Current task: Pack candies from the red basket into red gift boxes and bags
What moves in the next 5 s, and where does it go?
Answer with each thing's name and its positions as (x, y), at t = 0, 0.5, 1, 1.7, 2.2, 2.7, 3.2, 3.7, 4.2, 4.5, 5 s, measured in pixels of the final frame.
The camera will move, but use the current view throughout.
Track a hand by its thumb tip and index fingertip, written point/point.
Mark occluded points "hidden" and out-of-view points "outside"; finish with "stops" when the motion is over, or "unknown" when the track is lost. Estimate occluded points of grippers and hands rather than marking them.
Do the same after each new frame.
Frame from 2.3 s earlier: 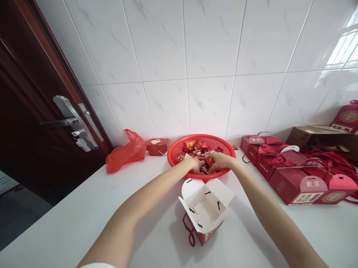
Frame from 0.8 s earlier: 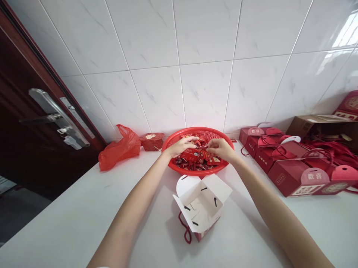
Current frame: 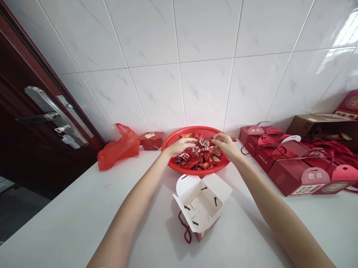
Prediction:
left hand: (196, 146)/(200, 142) (195, 147)/(198, 137) (200, 149)/(203, 148) (190, 152)/(196, 152) (186, 168)/(186, 166) (188, 173)/(191, 167) (196, 159)/(200, 153) (199, 160)/(203, 158) (197, 170)/(204, 167) (196, 149)/(200, 152) (197, 167)/(203, 163)

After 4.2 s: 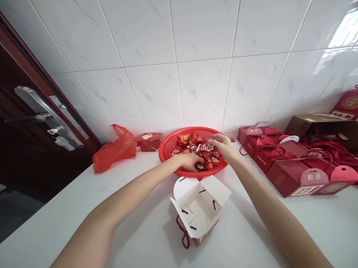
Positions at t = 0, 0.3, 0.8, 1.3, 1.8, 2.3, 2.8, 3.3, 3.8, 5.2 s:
left hand: (195, 172)/(202, 168) (194, 151)/(198, 153) (195, 168)/(201, 165) (194, 173)/(202, 167) (193, 165)/(198, 164) (199, 147)/(204, 142) (203, 138)/(204, 140) (204, 140)/(202, 138) (196, 141)/(200, 141) (192, 163)/(193, 158)
right hand: (208, 140)/(212, 140) (208, 141)/(212, 140) (208, 142)/(211, 140) (207, 143)/(211, 141) (208, 144)/(211, 142) (199, 146)/(201, 145) (200, 148)/(202, 143) (200, 148)/(205, 145) (205, 143)/(206, 139) (208, 141)/(210, 138)

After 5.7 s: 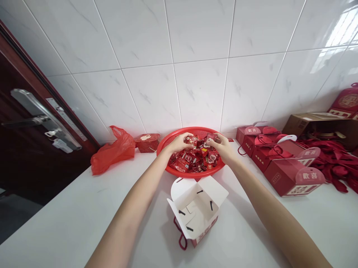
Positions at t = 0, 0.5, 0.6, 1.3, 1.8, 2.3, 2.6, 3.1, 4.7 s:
red gift box with cord handles: (196, 211) (196, 211) (196, 211) (196, 211) (196, 211) (196, 211) (196, 211) (196, 211) (176, 240)
dark red candy packet: (211, 139) (211, 136) (210, 137) (205, 144) (193, 178) (185, 218) (185, 218) (185, 218) hidden
red candy packet with gold lettering and flowers: (191, 141) (191, 141) (190, 143) (188, 141) (167, 132) (178, 140) (192, 148) (199, 192) (176, 236)
left hand: (194, 147)/(194, 137) (191, 144)/(188, 135) (191, 146)/(189, 138) (188, 143)/(185, 135) (165, 133)/(161, 125) (176, 140)/(174, 127) (190, 148)/(186, 133) (177, 145)/(184, 138) (170, 237)/(185, 188)
right hand: (205, 141)/(207, 138) (206, 138)/(206, 136) (206, 138)/(206, 137) (204, 139)/(206, 139) (193, 175)/(196, 174) (190, 182)/(192, 185) (196, 158)/(200, 158) (200, 181)/(200, 181) (189, 248)/(194, 241)

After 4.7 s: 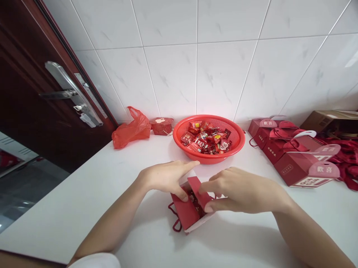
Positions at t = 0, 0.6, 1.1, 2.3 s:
red gift box with cord handles: (192, 204) (209, 193) (215, 193) (216, 192)
left hand: (188, 201)/(199, 167) (207, 176)/(217, 166) (214, 188)/(216, 185) (208, 171)/(215, 151)
right hand: (207, 208)/(209, 205) (221, 198)/(230, 196) (226, 182)/(223, 174) (230, 166)/(231, 165)

